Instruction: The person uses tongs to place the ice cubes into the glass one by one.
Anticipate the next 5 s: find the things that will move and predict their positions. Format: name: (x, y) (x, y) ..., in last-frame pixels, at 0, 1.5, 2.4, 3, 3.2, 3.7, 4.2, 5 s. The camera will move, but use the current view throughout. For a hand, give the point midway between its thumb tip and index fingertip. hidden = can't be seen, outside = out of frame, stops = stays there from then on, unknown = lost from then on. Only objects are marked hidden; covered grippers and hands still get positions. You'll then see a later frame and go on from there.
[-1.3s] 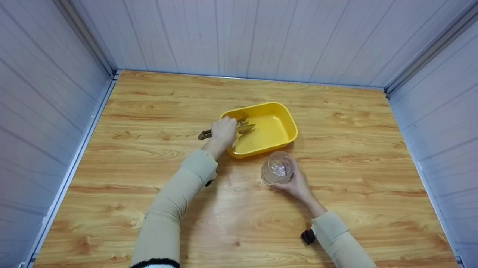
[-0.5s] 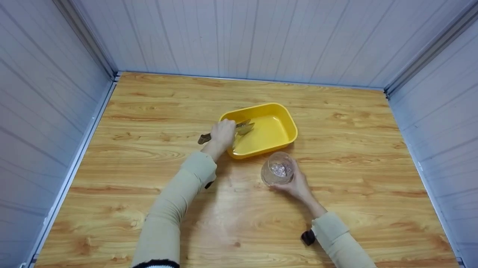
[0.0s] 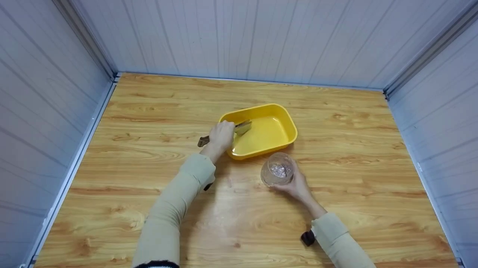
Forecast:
metal tongs: (226, 132) (231, 138) (243, 152) (249, 164) (249, 165) (250, 166) (249, 165) (235, 157)
left hand: (228, 130) (233, 136) (247, 150) (251, 164) (252, 166) (253, 167) (251, 163) (239, 153)

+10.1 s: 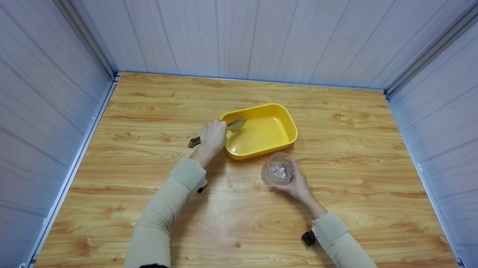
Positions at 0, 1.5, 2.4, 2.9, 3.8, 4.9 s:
metal tongs: (218, 133) (243, 151) (249, 166) (251, 170) (238, 164) (195, 153)
left hand: (221, 131) (247, 150) (253, 166) (254, 168) (242, 160) (197, 146)

